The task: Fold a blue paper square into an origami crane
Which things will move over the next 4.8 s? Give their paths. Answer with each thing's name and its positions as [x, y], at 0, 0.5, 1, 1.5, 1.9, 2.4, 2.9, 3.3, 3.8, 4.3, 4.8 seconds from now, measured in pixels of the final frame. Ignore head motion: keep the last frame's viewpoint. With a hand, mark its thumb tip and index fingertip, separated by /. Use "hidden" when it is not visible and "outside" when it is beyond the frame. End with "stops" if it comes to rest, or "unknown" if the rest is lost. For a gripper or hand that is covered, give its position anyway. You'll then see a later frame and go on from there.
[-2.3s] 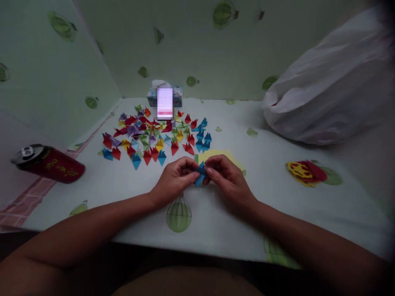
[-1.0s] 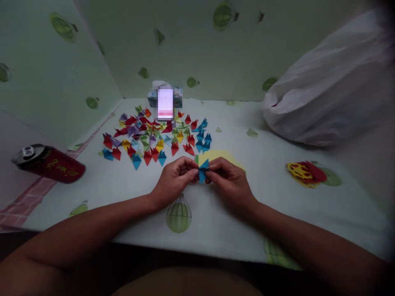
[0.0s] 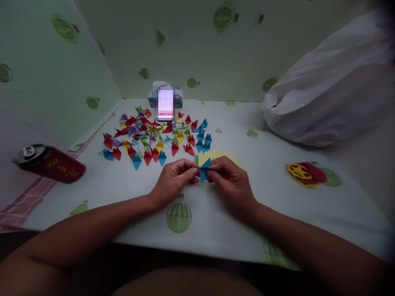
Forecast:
left hand: [199, 169]/[199, 170] [200, 169]/[202, 170] [200, 170]/[202, 170] [200, 171]/[202, 173] [200, 171]/[201, 175] [201, 171]/[200, 176] [202, 174]/[201, 176] [201, 174]/[202, 176] [200, 174]/[199, 177] [202, 175]/[200, 178] [202, 175]/[200, 164]
right hand: [208, 172]/[211, 173] [209, 172]/[211, 175] [211, 171]/[213, 176] [208, 174]/[207, 179] [206, 175]/[205, 181] [207, 176]/[203, 181] [206, 175]/[206, 181] [206, 177]/[205, 183] [206, 177]/[206, 183] [207, 177]/[204, 184] [208, 172]/[207, 176]

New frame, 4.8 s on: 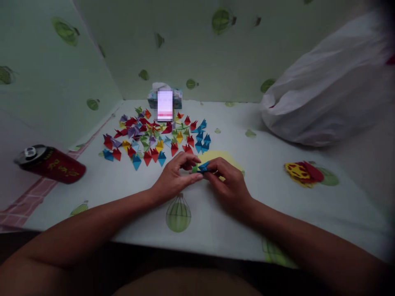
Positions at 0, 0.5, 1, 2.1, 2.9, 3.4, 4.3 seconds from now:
blue origami paper: [204, 168] [199, 170] [198, 174] [201, 177] [201, 182] [201, 180] [200, 178]
left hand: [201, 175]/[199, 164] [198, 174]/[199, 172] [197, 175]/[197, 174] [196, 179]/[196, 182] [192, 180]/[195, 182] [193, 180]/[197, 180] [200, 175]/[198, 176]
right hand: [207, 172]/[206, 175] [204, 174]/[203, 176] [206, 173]/[204, 171] [207, 173]/[205, 177] [203, 183]/[195, 180] [204, 180]/[200, 182] [203, 174]/[204, 179]

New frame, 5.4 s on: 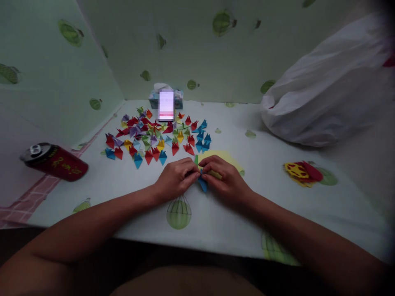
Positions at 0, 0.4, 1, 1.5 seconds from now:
right hand: [203, 175]/[204, 179] [205, 177]/[204, 181] [206, 177]/[205, 182] [207, 168]/[206, 170]

